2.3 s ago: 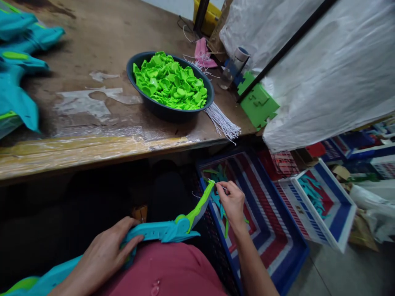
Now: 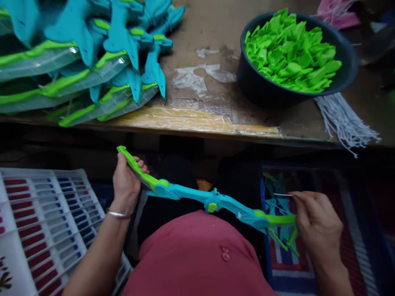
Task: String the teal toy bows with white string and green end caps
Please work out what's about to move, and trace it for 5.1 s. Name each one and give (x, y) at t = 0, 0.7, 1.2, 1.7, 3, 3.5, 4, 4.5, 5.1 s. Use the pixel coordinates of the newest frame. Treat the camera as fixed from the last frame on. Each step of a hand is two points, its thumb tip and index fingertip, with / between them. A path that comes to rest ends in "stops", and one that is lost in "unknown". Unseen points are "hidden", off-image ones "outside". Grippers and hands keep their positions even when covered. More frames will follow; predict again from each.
teal and green toy bow: (213, 202) (179, 209) (185, 211) (191, 212) (246, 244) (235, 236) (231, 233) (224, 232) (222, 234)
white string: (283, 195) (188, 219) (182, 243) (177, 226) (223, 192) (213, 183) (209, 185) stops
right hand: (292, 197)/(284, 193) (214, 219)/(196, 220) (206, 237)/(191, 248) (197, 227)/(181, 221) (243, 177)/(239, 185) (211, 190)/(215, 195) (203, 185)/(214, 193) (217, 187)/(209, 191) (215, 186)/(208, 190)

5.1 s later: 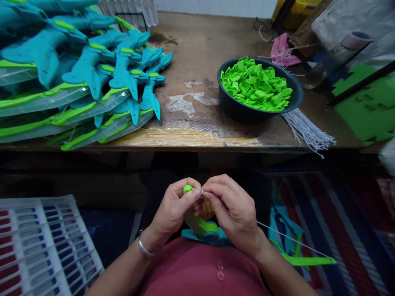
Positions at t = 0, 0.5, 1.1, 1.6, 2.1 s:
teal and green toy bow: (219, 236) (218, 235) (229, 235) (232, 246) (248, 272)
white string: (202, 193) (206, 192) (209, 193) (222, 203) (222, 211)
left hand: (201, 189)/(200, 197) (200, 184)/(196, 194) (200, 182)/(195, 194) (212, 186)/(205, 195) (210, 194)/(202, 201)
right hand: (209, 191)/(202, 195) (215, 190)/(213, 197) (216, 194)/(214, 201) (237, 213)/(234, 222) (241, 219)/(239, 225)

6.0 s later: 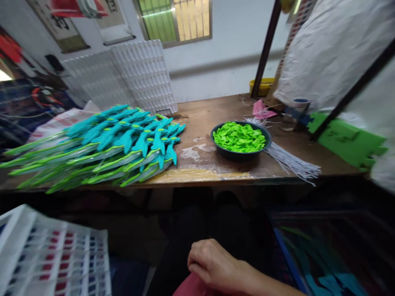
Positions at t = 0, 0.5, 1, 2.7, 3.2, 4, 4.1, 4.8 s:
teal and green toy bow: hidden hidden (264, 248) (199, 225) (199, 212) (202, 213) (202, 212) (213, 218)
small green cap: hidden hidden hidden hidden hidden (231, 137) (218, 158) (216, 221)
right hand: (188, 268)/(187, 272) (151, 263)/(164, 169) (263, 251)/(250, 226) (214, 259)/(207, 242) (229, 226)/(222, 224) (227, 138)/(231, 135) (217, 160)/(220, 157) (221, 234)/(211, 217)

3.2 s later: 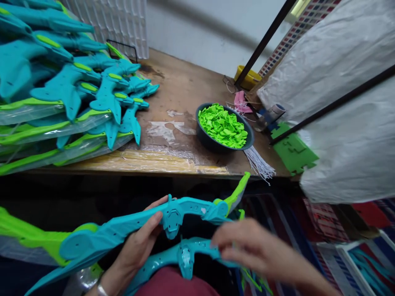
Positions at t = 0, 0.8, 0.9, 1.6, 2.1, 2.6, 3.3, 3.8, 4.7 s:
teal and green toy bow: (172, 215) (175, 215) (175, 215) (192, 226) (191, 236) (191, 233) (192, 231) (195, 229) (189, 221)
small green cap: hidden (227, 126) (210, 150) (196, 230) (193, 239) (191, 241) (191, 239) (194, 237) (190, 212)
left hand: (161, 209)/(166, 197) (173, 218)/(174, 207) (174, 218)/(175, 214) (195, 234)/(196, 226) (195, 246)/(195, 231) (197, 248)/(193, 241) (198, 241)/(187, 237) (201, 243)/(195, 235) (189, 225)/(187, 209)
right hand: (219, 246)/(208, 241) (223, 127)/(225, 123) (210, 153)/(212, 149) (198, 243)/(192, 228) (195, 244)/(192, 222) (190, 232)/(189, 215) (191, 232)/(192, 211) (193, 235)/(194, 215) (202, 177)/(209, 183)

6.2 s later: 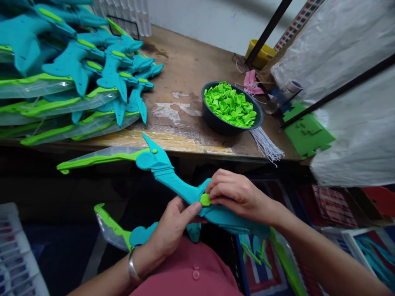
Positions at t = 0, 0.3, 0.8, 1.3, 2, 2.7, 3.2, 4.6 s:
teal and green toy bow: (202, 201) (198, 206) (201, 205) (202, 205) (207, 206) (177, 195) (172, 197) (195, 228)
small green cap: (206, 199) (200, 205) (204, 206) (205, 208) (210, 210) hidden hidden hidden
left hand: (203, 201)/(205, 196) (204, 208)/(201, 205) (204, 210)/(200, 204) (206, 212)/(205, 201) (213, 213)/(209, 204) (179, 190)/(175, 174) (167, 180)/(178, 180) (194, 235)/(206, 212)
right hand: (211, 199)/(209, 203) (210, 205)/(203, 213) (208, 205)/(208, 202) (208, 206)/(204, 190) (213, 206)/(212, 201) (252, 145)/(251, 148) unknown

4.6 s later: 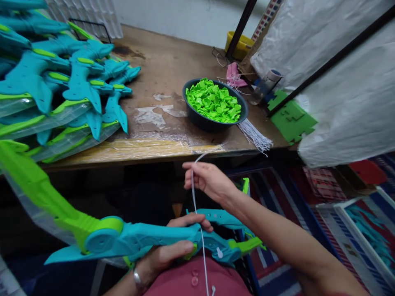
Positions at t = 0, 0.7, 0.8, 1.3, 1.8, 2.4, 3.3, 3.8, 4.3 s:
teal and green toy bow: (191, 237) (153, 221) (138, 217) (146, 214) (147, 214) (148, 212) (166, 207) (217, 214) (233, 251)
small green cap: hidden (151, 227) (137, 223) (148, 220) (149, 219) (150, 218) (194, 220) (215, 222) (234, 261)
white string: (195, 206) (234, 174) (258, 187) (227, 202) (226, 203) (225, 202) (264, 167) (302, 233) (264, 184)
left hand: (190, 245)/(201, 217) (144, 209)/(152, 188) (130, 204)/(134, 184) (144, 205)/(143, 188) (146, 205)/(144, 187) (147, 203)/(145, 187) unknown
right hand: (189, 163)/(185, 166) (328, 114)/(324, 117) (371, 122)/(378, 130) (242, 174)/(239, 176) (229, 171)/(225, 172) (228, 171)/(224, 172) (269, 171)/(266, 173) (320, 201)/(324, 204) (262, 186)/(255, 173)

